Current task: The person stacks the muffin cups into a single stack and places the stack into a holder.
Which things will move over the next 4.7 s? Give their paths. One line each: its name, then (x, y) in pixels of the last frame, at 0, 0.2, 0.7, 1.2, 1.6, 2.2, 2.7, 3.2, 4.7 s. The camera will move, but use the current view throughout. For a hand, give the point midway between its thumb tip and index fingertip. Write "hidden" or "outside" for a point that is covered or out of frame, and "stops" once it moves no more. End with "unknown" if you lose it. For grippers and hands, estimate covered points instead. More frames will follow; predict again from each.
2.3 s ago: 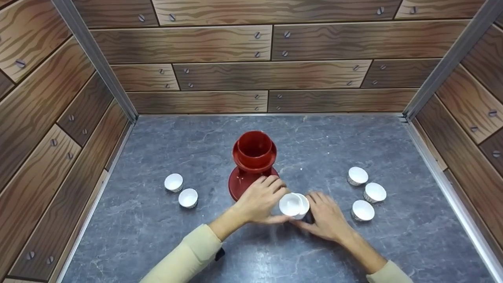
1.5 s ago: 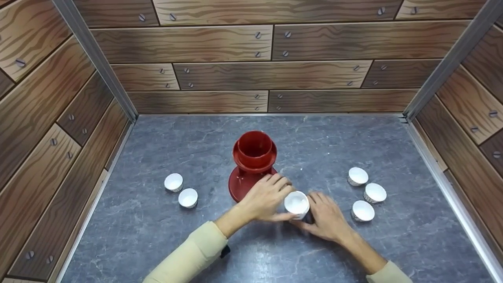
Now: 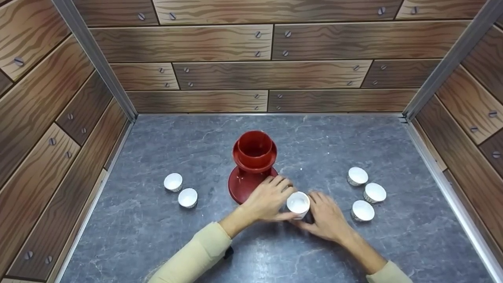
left hand: (304, 205) (304, 205) (304, 206) (304, 206) (304, 206) (304, 206) (290, 208) (266, 208) (220, 202)

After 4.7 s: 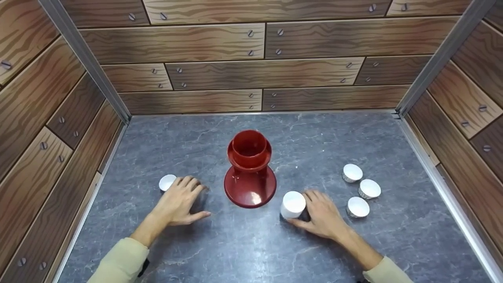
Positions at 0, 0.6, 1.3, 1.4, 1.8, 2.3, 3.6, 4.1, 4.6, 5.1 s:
white paper muffin cup: (183, 199) (183, 199) (183, 199) (183, 199) (184, 199) (184, 199) (197, 202) (206, 203) (217, 205) (230, 205)
left hand: (216, 202) (203, 200) (196, 199) (196, 198) (195, 199) (195, 200) (208, 203) (217, 204) (227, 207) (239, 206)

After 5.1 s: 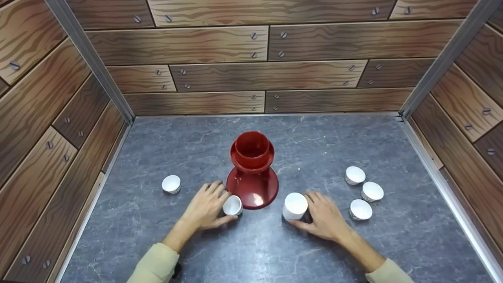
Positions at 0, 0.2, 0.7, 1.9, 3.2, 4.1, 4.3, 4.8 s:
white paper muffin cup: (232, 206) (237, 207) (246, 206) (268, 205) (285, 203) (293, 203) stops
left hand: (241, 207) (246, 209) (254, 209) (275, 208) (292, 205) (301, 204) stops

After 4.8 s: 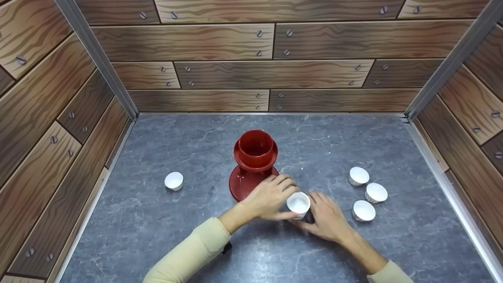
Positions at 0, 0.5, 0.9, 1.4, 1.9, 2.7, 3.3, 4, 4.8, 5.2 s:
left hand: (305, 205) (305, 205) (304, 206) (304, 206) (305, 206) (296, 204) (277, 205) (246, 198) (223, 186) (211, 180)

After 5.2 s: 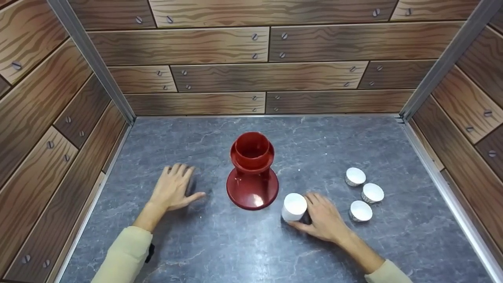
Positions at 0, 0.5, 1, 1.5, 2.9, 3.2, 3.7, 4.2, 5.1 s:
white paper muffin cup: (171, 184) (171, 184) (171, 184) (171, 184) (175, 186) (181, 187) (193, 187) (208, 190) (231, 197)
left hand: (209, 183) (198, 182) (191, 183) (186, 185) (186, 188) (191, 190) (205, 190) (219, 193) (241, 199)

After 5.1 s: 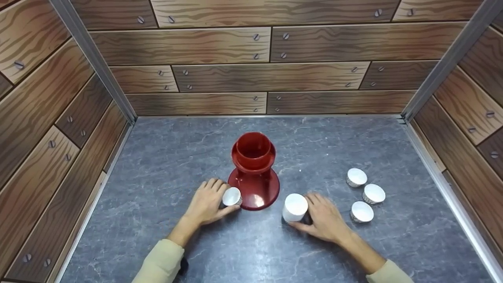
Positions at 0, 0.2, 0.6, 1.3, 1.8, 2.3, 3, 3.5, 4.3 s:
white paper muffin cup: (232, 197) (236, 198) (246, 201) (260, 204) (271, 206) (276, 204) (289, 203) (296, 203) (297, 204)
left hand: (242, 199) (246, 201) (256, 203) (269, 206) (280, 208) (286, 206) (298, 205) (304, 205) (306, 207)

